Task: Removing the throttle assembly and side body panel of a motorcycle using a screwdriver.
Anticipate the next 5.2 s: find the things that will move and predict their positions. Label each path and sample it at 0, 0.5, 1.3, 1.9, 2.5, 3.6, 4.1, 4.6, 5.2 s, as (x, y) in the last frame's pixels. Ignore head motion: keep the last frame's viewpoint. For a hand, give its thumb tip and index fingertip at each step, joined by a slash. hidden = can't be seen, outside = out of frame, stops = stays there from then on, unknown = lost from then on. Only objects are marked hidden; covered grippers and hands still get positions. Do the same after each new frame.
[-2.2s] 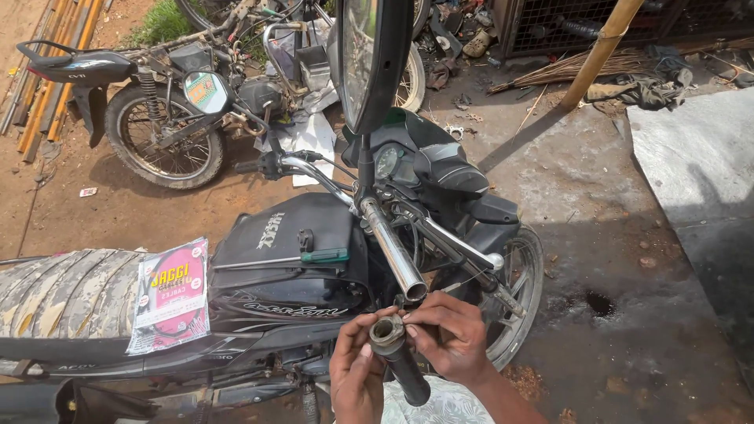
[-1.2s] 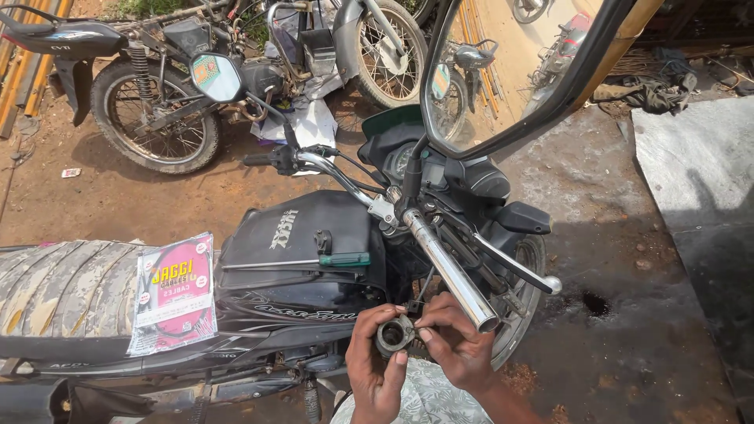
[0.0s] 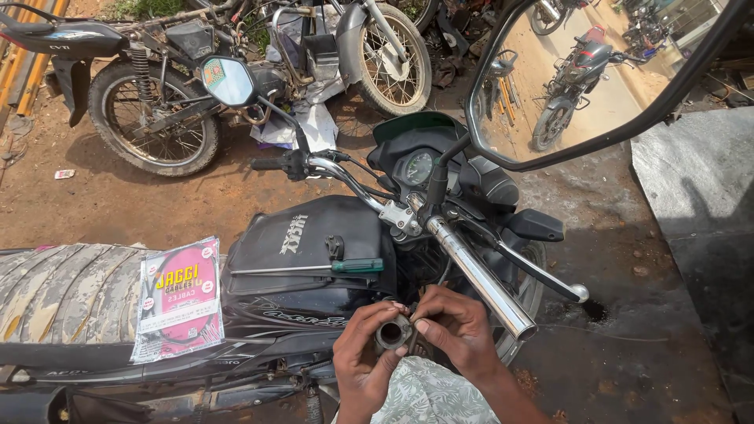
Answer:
black rubber throttle grip: (394, 334) (381, 333) (398, 341) (385, 313) (395, 321) (393, 310) (407, 314) (402, 315) (395, 316)
throttle cable with curved metal elbow: (419, 313) (428, 315) (441, 305) (445, 300) (446, 291) (447, 308) (458, 304) (456, 326) (448, 322)
black throttle housing: hidden hidden (416, 299) (412, 293) (413, 298) (419, 295) (436, 301) (430, 308) (423, 316)
left hand: (410, 342)/(397, 309) (382, 332)/(376, 299) (407, 308)/(404, 296) (410, 304)/(395, 302) (425, 307)/(406, 297) (419, 305)/(404, 287) (429, 304)/(424, 296) (429, 320)/(417, 299) (417, 316)/(417, 309)
right hand: (420, 325)/(415, 324) (459, 294)/(452, 288) (433, 316)/(434, 286) (434, 308)/(441, 292) (458, 289)/(455, 279) (461, 325)/(454, 304) (455, 310)/(453, 299) (457, 336)/(462, 332) (465, 325)/(449, 313)

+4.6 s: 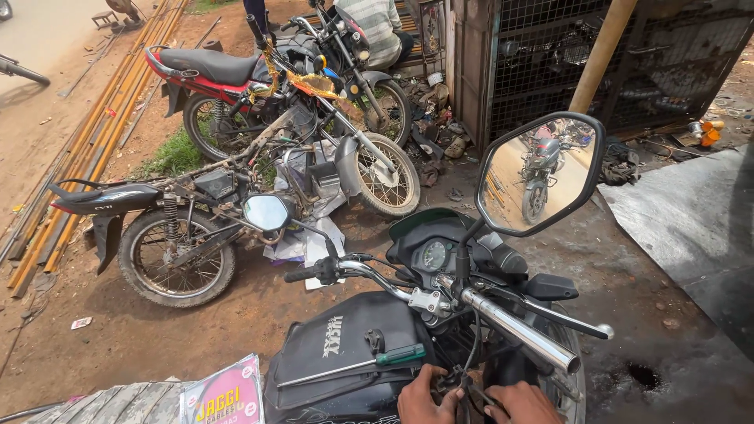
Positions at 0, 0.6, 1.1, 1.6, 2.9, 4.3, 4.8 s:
black rubber throttle grip: (431, 395) (425, 397) (448, 419) (451, 391) (452, 386) (457, 403) (445, 407)
throttle cable with curved metal elbow: (488, 399) (478, 392) (481, 374) (501, 378) (512, 366) (503, 371) (545, 362)
black throttle housing: (457, 383) (452, 392) (457, 372) (473, 370) (479, 363) (480, 361) (457, 358)
left hand: (459, 396)/(442, 375) (447, 392)/(445, 385) (449, 375)/(443, 366) (470, 375)/(451, 366) (477, 370)/(466, 360) (477, 368)/(467, 359) (450, 360)/(443, 351)
right hand: (491, 410)/(495, 406) (496, 392)/(477, 382) (476, 387)/(472, 375) (509, 397)/(511, 385) (539, 364)/(533, 349) (490, 376)/(488, 367) (548, 367)/(541, 362)

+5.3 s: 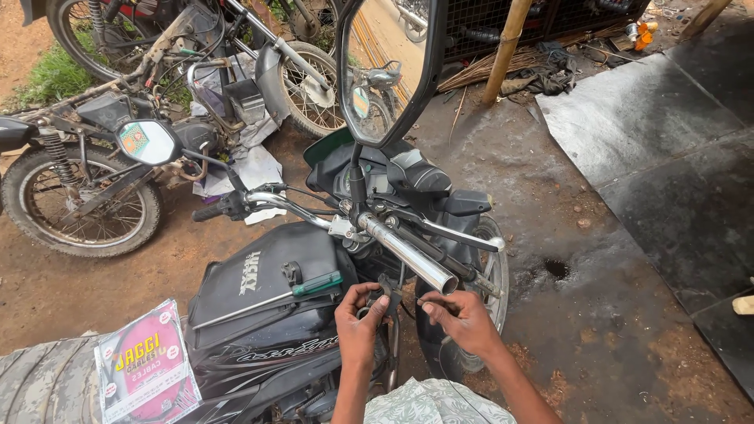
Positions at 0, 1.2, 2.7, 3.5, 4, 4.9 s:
black rubber throttle grip: (372, 336) (378, 369) (368, 351) (370, 353) (376, 355) (387, 359)
throttle cable with curved metal elbow: (435, 300) (439, 310) (403, 315) (409, 311) (399, 307) (469, 294)
black throttle housing: (388, 293) (372, 308) (386, 282) stops
left hand: (386, 296)/(380, 287) (376, 314)/(362, 298) (389, 327)/(386, 317) (394, 328)/(389, 315) (384, 327)/(380, 318) (352, 312)/(361, 307)
right hand: (425, 308)/(420, 301) (485, 255)/(471, 262) (427, 300)/(416, 294) (442, 300)/(438, 295) (458, 312)/(456, 305) (490, 279)/(482, 290)

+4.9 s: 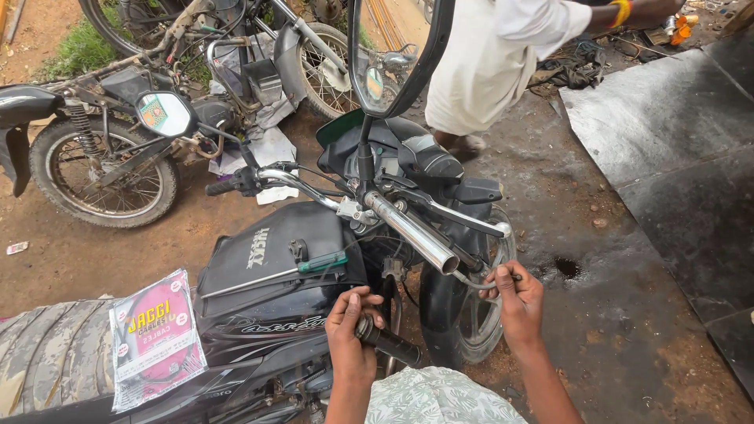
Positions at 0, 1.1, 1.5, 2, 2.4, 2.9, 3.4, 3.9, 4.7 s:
black rubber throttle grip: (390, 343) (400, 366) (403, 353) (406, 358) (416, 361) (411, 367) (418, 367) (422, 364) (554, 336)
throttle cable with curved metal elbow: (476, 284) (485, 275) (437, 304) (434, 301) (466, 298) (495, 283) (499, 284) (498, 289) hidden
left hand: (358, 295)/(367, 290) (384, 308)/(394, 310) (430, 324)/(426, 306) (425, 320)/(426, 312) (406, 305)/(422, 314) (401, 310)/(416, 317) (408, 309)/(423, 318) (409, 304)/(424, 311) (401, 260)/(394, 238)
right hand: (499, 270)/(490, 280) (489, 282)/(488, 278) (462, 289)/(452, 289) (456, 295)/(437, 290) (464, 284)/(454, 291) (506, 291)/(497, 307) (505, 292)/(494, 280) (504, 309)/(502, 296) (572, 359)/(605, 339)

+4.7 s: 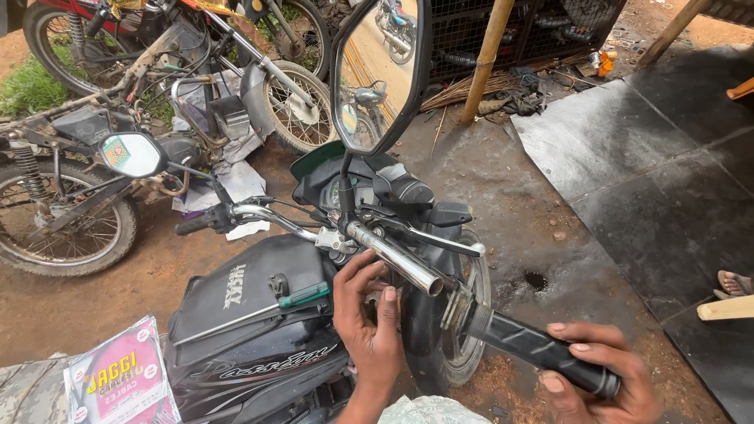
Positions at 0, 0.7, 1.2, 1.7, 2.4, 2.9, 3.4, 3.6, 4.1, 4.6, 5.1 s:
black rubber throttle grip: (533, 345) (487, 335) (395, 262) stops
left hand: (384, 284)/(375, 263) (416, 314)/(407, 287) (406, 304)/(396, 281) (394, 244)/(385, 242) (393, 254)/(384, 245) (406, 257)/(395, 258) (393, 256)/(375, 237) (378, 266)/(375, 255) (375, 278)/(374, 267) (383, 273)/(395, 280) (355, 275)/(362, 290)
right hand: (550, 366)/(578, 343) (493, 349)/(539, 329) (396, 283)/(423, 261) (404, 357)/(407, 338) (394, 203)/(387, 196) (370, 186)/(369, 188) (407, 248)/(410, 240) (398, 284)/(404, 268) (393, 289)/(394, 280) (402, 296)/(401, 288) (417, 286)/(414, 283)

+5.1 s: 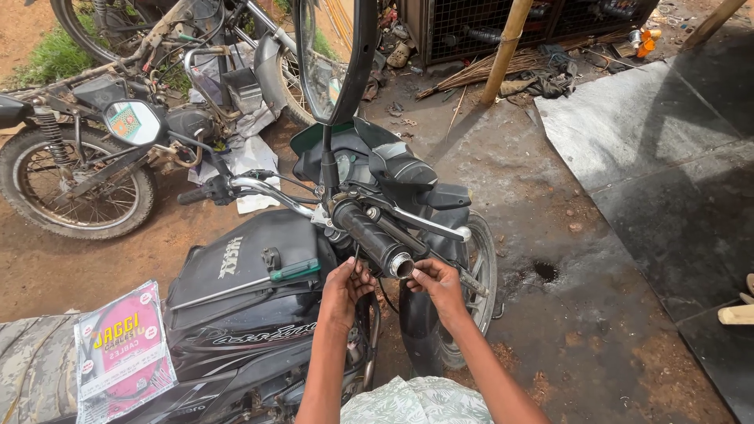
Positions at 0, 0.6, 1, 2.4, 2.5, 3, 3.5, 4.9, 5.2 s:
green-handled screwdriver: (252, 284) (252, 284) (252, 284) (252, 284) (252, 284) (252, 284) (252, 284) outside outside
black throttle housing: hidden hidden hidden hidden hidden (397, 270) (371, 277) hidden hidden
left hand: (351, 256)/(358, 272) (361, 233)/(367, 244) (350, 217)/(338, 218) (387, 294)/(391, 305) (391, 316)/(392, 328) (391, 350)/(391, 357) (360, 397)/(364, 399) outside (259, 411)/(259, 394)
right hand: (415, 270)/(413, 267) (418, 276)/(414, 277) (414, 282)/(410, 284) (399, 262)/(402, 263) (400, 263)/(411, 254) (395, 263)/(400, 266) (371, 285)/(376, 269) outside outside

